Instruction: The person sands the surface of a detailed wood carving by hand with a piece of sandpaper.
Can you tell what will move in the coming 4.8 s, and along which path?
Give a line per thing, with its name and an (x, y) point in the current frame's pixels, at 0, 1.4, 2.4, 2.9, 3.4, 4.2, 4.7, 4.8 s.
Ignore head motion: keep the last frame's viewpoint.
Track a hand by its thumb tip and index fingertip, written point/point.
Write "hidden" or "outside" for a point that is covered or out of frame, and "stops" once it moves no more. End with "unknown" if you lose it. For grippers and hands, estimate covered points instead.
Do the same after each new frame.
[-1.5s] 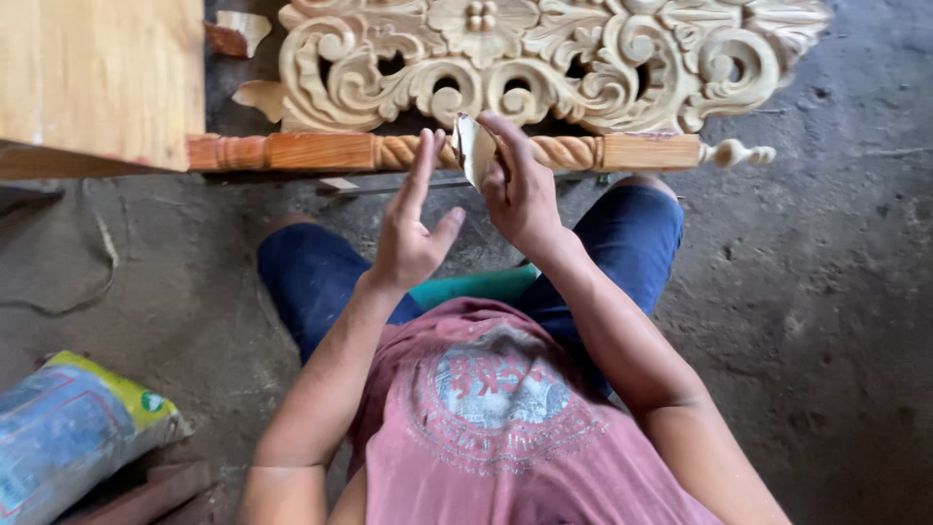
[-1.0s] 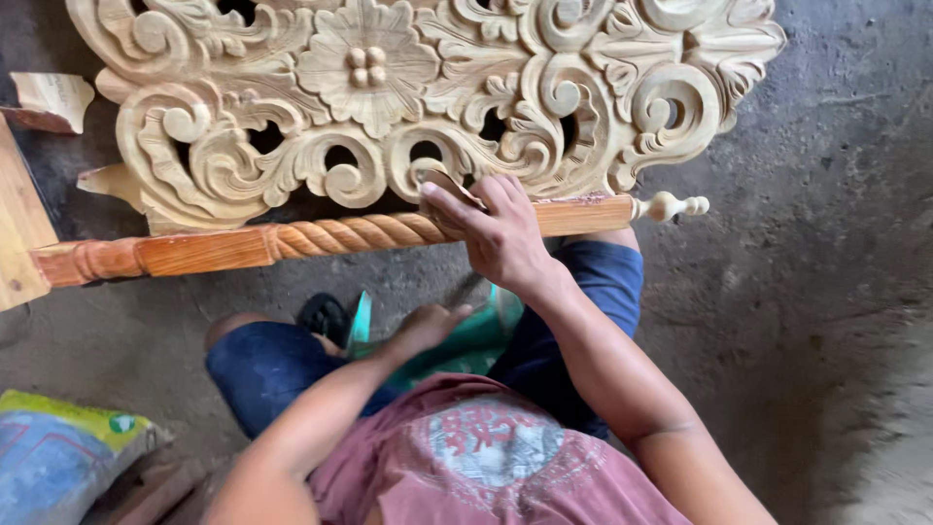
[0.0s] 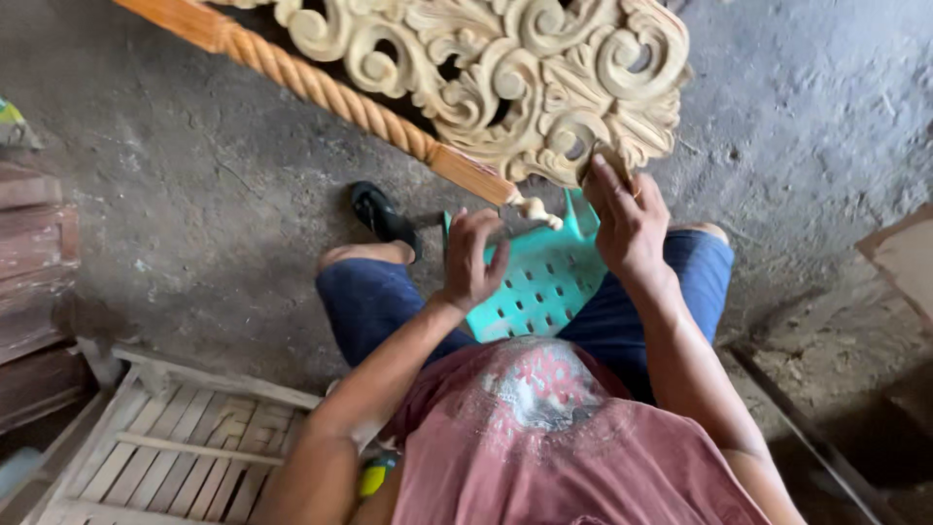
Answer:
small piece of reddish sandpaper: (609, 160) (470, 31) (355, 108) (368, 88) (352, 34) (299, 9) hidden hidden
left hand: (505, 244)/(496, 223) (186, 132)/(220, 89) (264, 149)/(202, 160) (272, 178)/(272, 188) (265, 105)/(184, 103) (255, 118)/(213, 131) (271, 112)/(241, 123) (265, 107)/(226, 121)
right hand: (607, 196)/(592, 164) (466, 71)/(446, 39) (346, 130)/(327, 113) (369, 130)/(343, 84) (353, 64)/(337, 33) (267, 16)/(319, 18) (329, 61)/(325, 76) (274, 82)/(299, 75)

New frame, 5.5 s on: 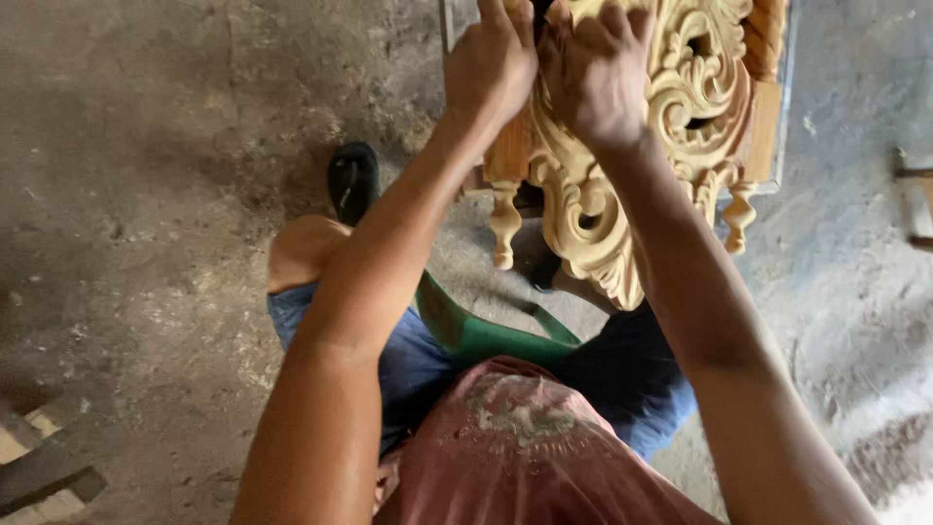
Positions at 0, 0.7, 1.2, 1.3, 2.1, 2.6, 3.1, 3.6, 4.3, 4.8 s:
small piece of reddish sandpaper: hidden hidden (587, 108) hidden hidden hidden (639, 95) (611, 119) (565, 54) hidden
left hand: (525, 9)/outside (533, 4)/(517, 19) (531, 16)/(512, 6) (526, 19)/outside (520, 12)/(499, 13) outside/(506, 18) outside (612, 166)/(609, 143) (566, 106)/(551, 92) unknown
right hand: (563, 54)/(586, 63) (554, 94)/(585, 104) (581, 102)/(585, 105) (589, 114)/(616, 151) (616, 65)/(640, 99) (586, 77)/(588, 74) (609, 114)/(611, 128) (654, 124)/(656, 115) (755, 288)/(764, 266) (788, 377)/(823, 353)

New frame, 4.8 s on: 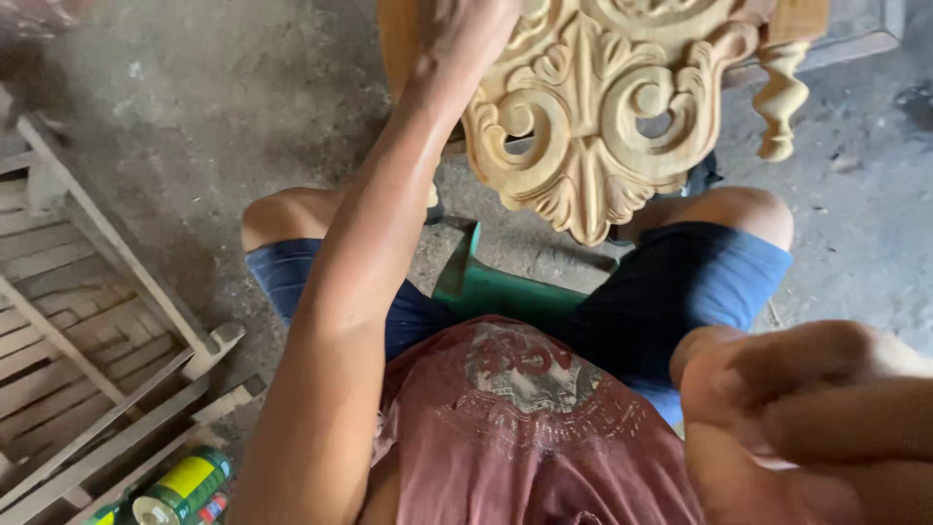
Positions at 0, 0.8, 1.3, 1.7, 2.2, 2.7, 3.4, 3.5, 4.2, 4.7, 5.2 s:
right hand: (655, 353)/(729, 317) (632, 72)/outside (639, 68)/outside (635, 70)/outside (636, 58)/outside (636, 51)/outside (644, 59)/outside (646, 57)/outside (651, 44)/outside (648, 50)/outside (521, 67)/(568, 4)

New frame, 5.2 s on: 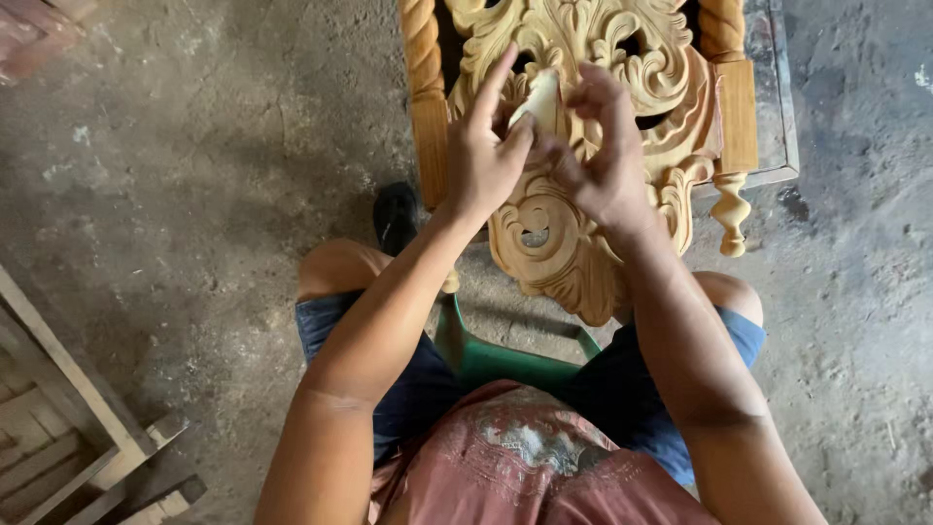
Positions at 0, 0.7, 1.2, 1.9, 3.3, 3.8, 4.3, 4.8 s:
small piece of reddish sandpaper: (536, 105) (560, 124) (559, 137) (554, 126) hidden (565, 60) (518, 69) (534, 95)
left hand: (526, 111)/(508, 50) (548, 131)/(537, 139) (542, 139)/(548, 139) (529, 128)/(538, 111) (479, 86)/(465, 54) (483, 71)/(468, 42) (468, 69)/(451, 41) (458, 68)/(439, 36)
right hand: (547, 120)/(579, 78) (584, 111)/(594, 112) (573, 114)/(585, 84) (559, 122)/(564, 105) unknown

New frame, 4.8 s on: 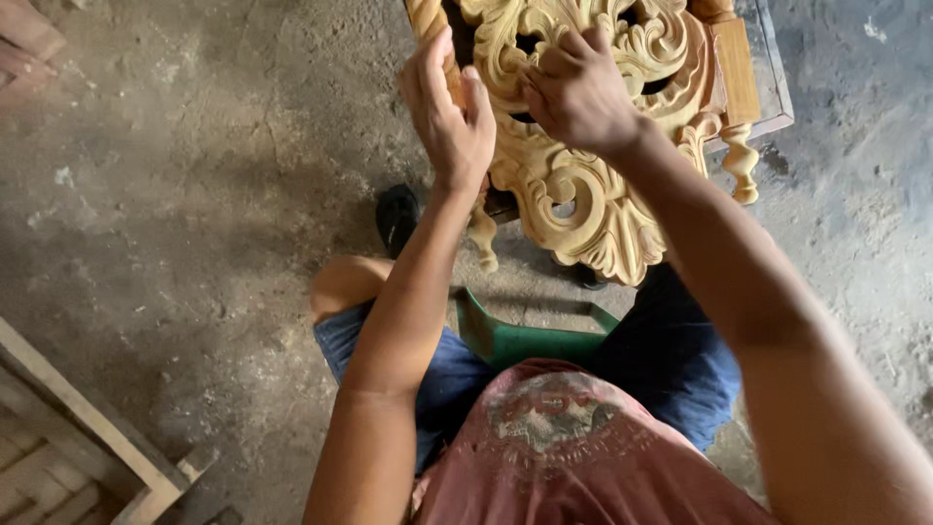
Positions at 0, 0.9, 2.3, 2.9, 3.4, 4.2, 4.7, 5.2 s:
small piece of reddish sandpaper: (542, 79) (516, 71) hidden hidden hidden hidden hidden (560, 103)
left hand: (466, 57)/(447, 23) (442, 52)/(436, 18) (433, 55)/(428, 17) (435, 50)/(435, 18) (437, 46)/(437, 11) (440, 47)/(444, 18) (438, 43)/(437, 7) (435, 46)/(437, 21)
right hand: (521, 76)/(524, 58) (516, 34)/(537, 56) (483, 80)/(504, 96) (477, 61)/(502, 81) (487, 82)/(502, 92) (509, 71)/(536, 86) (503, 73)/(527, 89) (531, 112)/(540, 113)

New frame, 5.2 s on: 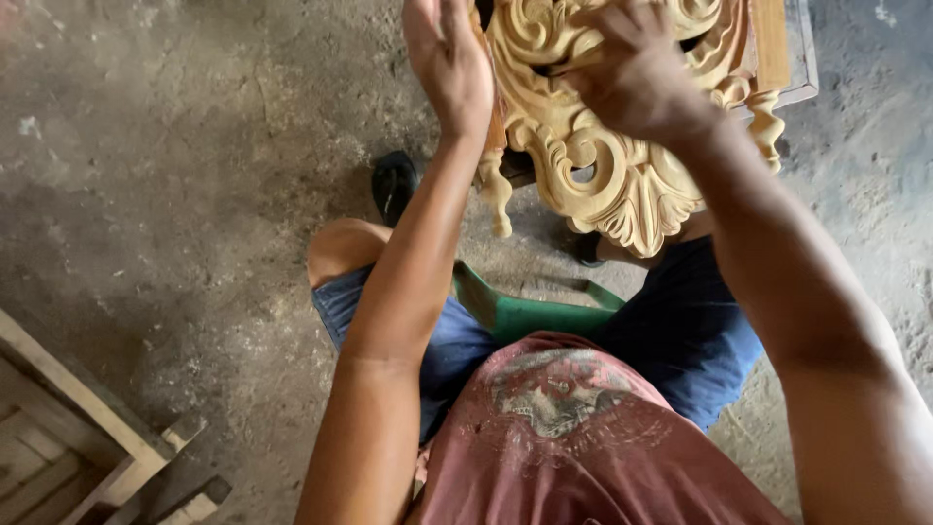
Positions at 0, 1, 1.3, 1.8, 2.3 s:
small piece of reddish sandpaper: (579, 61) (556, 103) (666, 95) (623, 104) (629, 108)
left hand: outside outside/(476, 1) (567, 31)/outside (597, 98)/(596, 87) (603, 106)/(605, 73)
right hand: (549, 71)/(556, 74) (549, 107)/(554, 96) (698, 69)/(669, 89) (646, 110)/(651, 97) (645, 103)/(649, 105)

